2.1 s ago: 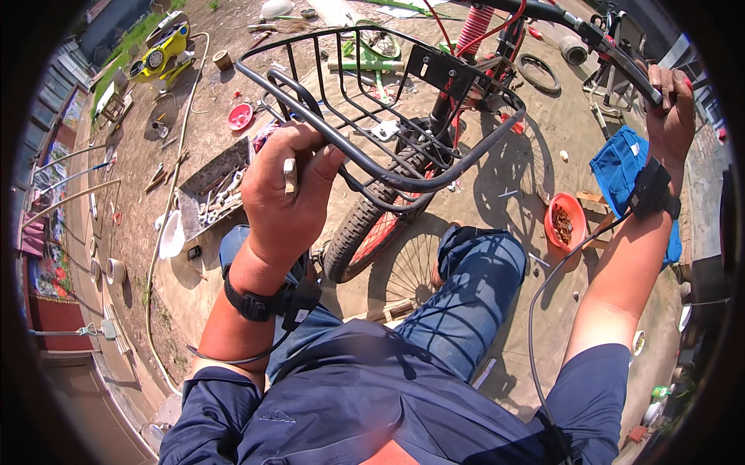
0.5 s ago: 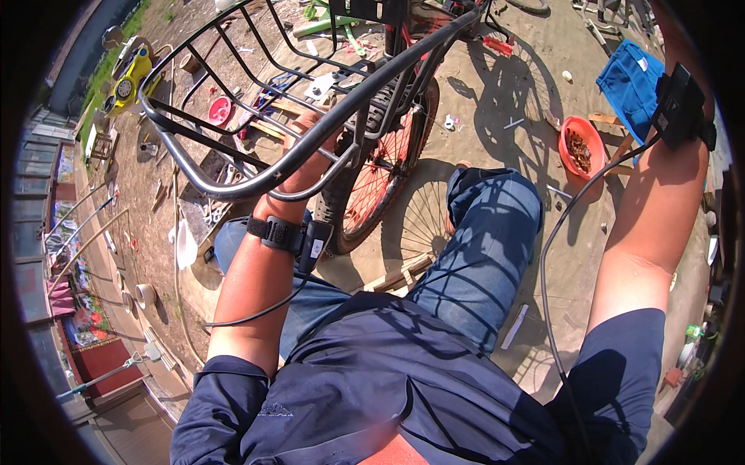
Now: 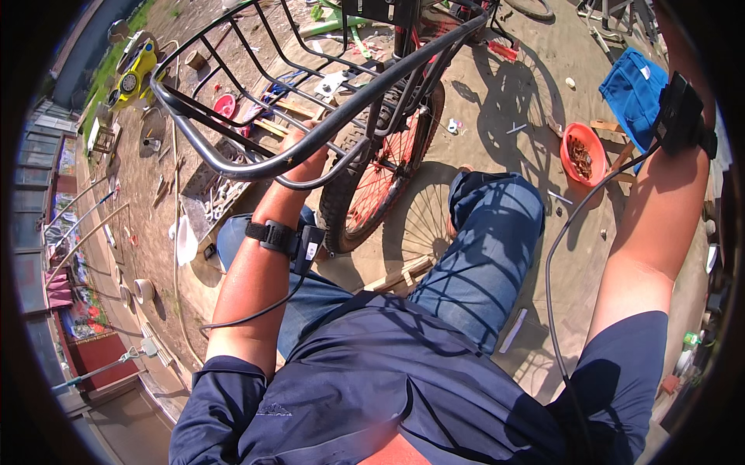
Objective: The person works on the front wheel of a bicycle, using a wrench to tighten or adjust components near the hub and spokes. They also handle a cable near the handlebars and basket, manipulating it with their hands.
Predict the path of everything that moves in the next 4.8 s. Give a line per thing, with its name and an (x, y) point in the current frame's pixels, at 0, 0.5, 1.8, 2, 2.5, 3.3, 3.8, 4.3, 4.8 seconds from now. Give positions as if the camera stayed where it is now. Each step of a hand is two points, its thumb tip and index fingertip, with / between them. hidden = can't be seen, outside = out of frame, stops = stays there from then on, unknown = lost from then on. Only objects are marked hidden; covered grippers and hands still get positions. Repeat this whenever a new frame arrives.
red and black bicycle with basket: (405, 72) (391, 75) (460, 76) (464, 73) (475, 72) (489, 75) (493, 78) stops
small silver wrench: hidden hidden (371, 155) (374, 151) (386, 145) (401, 133) (406, 137) (408, 132) (409, 131)
left hand: (331, 130)/(331, 132) (347, 145)/(350, 154) (369, 157)/(378, 170) (372, 150)/(381, 170) (383, 146)/(393, 157) (397, 132)/(405, 133) (405, 139)/(411, 138) stops

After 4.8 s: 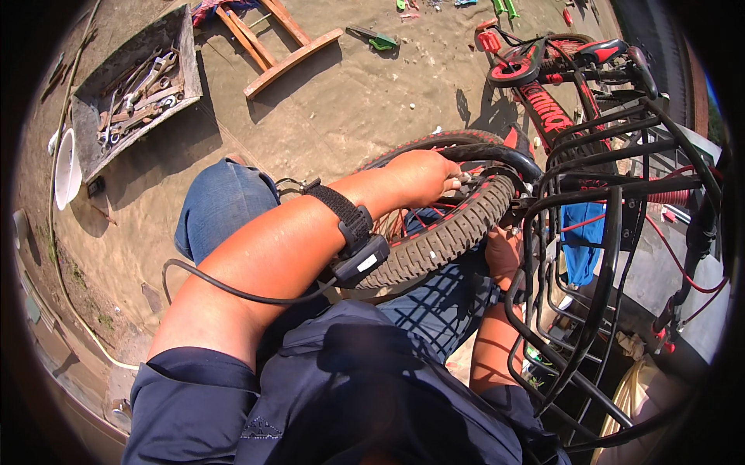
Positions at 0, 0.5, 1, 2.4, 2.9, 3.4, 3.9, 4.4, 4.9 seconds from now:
small silver wrench: (459, 180) (459, 182) (455, 184) (453, 179) (453, 178) (457, 178) (453, 157) (459, 159) (458, 160)
left hand: (458, 188)/(456, 182) (454, 190)/(451, 184) (451, 191)/(443, 187) (450, 187)/(437, 183) (449, 186)/(443, 182) (456, 188)/(447, 183) (459, 173)/(450, 171) (464, 179)/(458, 182) (466, 179)/(455, 182)
right hand: (494, 229)/(499, 222) (496, 233)/(501, 227) (494, 230)/(498, 225) (490, 226)/(492, 224) (490, 226)/(492, 225) (490, 225)/(491, 225) (490, 225)/(490, 226) (489, 228)/(488, 229) (491, 232)/(490, 234)

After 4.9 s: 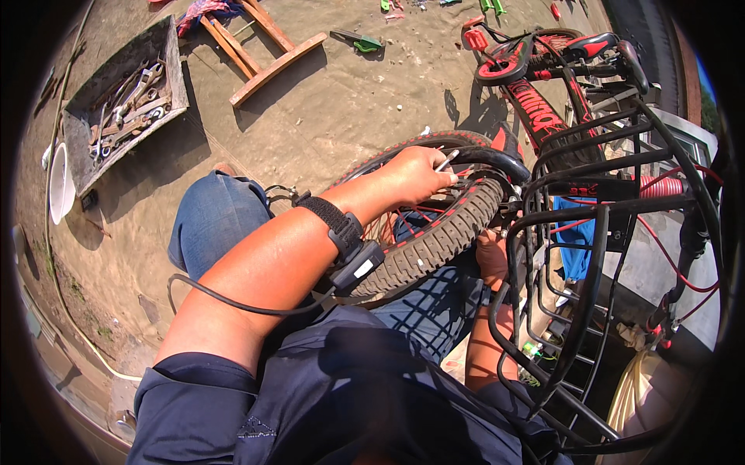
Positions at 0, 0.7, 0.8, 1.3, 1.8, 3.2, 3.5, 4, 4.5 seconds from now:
red and black bicycle with basket: (530, 181) (537, 185) (539, 187) (540, 186) (545, 186) (546, 184) (547, 184) (549, 186) (543, 182)
left hand: (455, 180)/(443, 184) (461, 180)/(457, 182) stops

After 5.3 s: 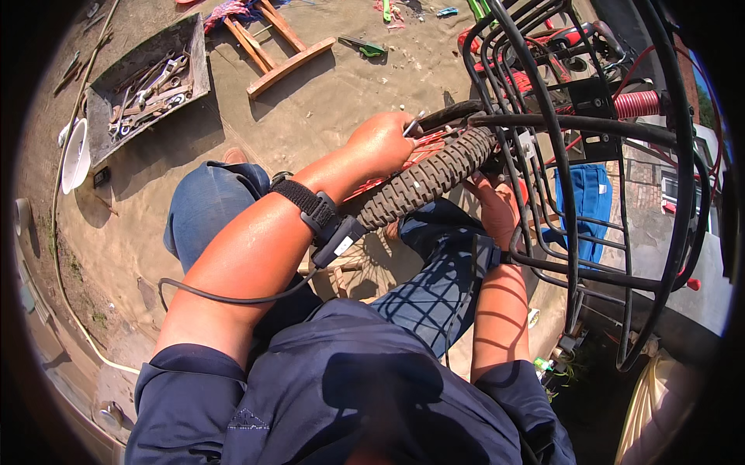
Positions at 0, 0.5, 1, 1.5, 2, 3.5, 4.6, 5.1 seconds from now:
red and black bicycle with basket: (512, 126) (469, 123) (456, 106) (444, 98) (444, 96) (436, 89) (434, 99) (435, 98)
small silver wrench: (413, 124) (359, 123) (341, 114) (333, 109) (342, 114) (389, 186) (408, 131) (406, 128)
left hand: (414, 143)/(413, 136) (372, 136)/(365, 132) (354, 122)/(346, 122) (347, 114)/(340, 114) (355, 116)/(348, 115) (391, 204)/(377, 190) (408, 137)/(401, 131) (403, 136)/(397, 127)
right hand: (475, 184)/(476, 179) (453, 162)/(458, 149) (424, 140)/(419, 132) (416, 126)/(412, 118) (417, 124)/(409, 118) (420, 123)/(415, 114) (427, 124)/(419, 108) (426, 124)/(417, 109)

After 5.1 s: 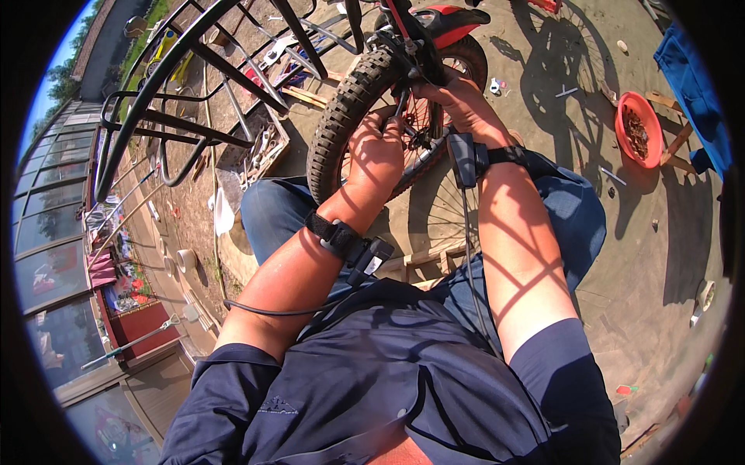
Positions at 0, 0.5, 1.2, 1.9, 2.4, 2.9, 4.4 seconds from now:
small silver wrench: (400, 107) (394, 112) (398, 108) (401, 106) (408, 114) (412, 135) (404, 117)
left hand: (396, 119)/(394, 111) (394, 120)/(393, 125) (402, 117)/(397, 125) (406, 112)/(402, 124) (425, 117)/(434, 133) (417, 147)/(416, 144) (399, 147)/(392, 143)

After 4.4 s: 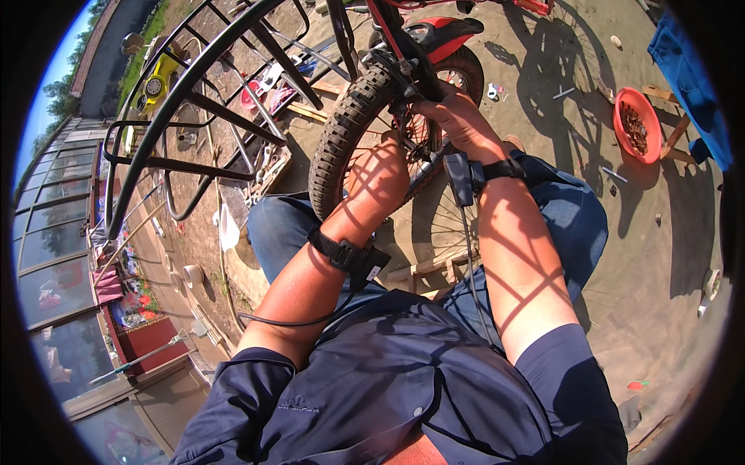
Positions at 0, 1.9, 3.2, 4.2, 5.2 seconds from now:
red and black bicycle with basket: (410, 63) (423, 44) (430, 44) (436, 53) (419, 52)
small silver wrench: (402, 130) (338, 115) (335, 116) (358, 137) (406, 117)
left hand: (399, 160)/(391, 156) (341, 127)/(334, 123) (338, 130)/(330, 125) (347, 162)/(342, 148) (396, 144)/(397, 141)
right hand: (413, 104)/(406, 90) (466, 97)/(450, 92) (476, 108)/(476, 92) (433, 116)/(435, 85) (417, 104)/(412, 91)

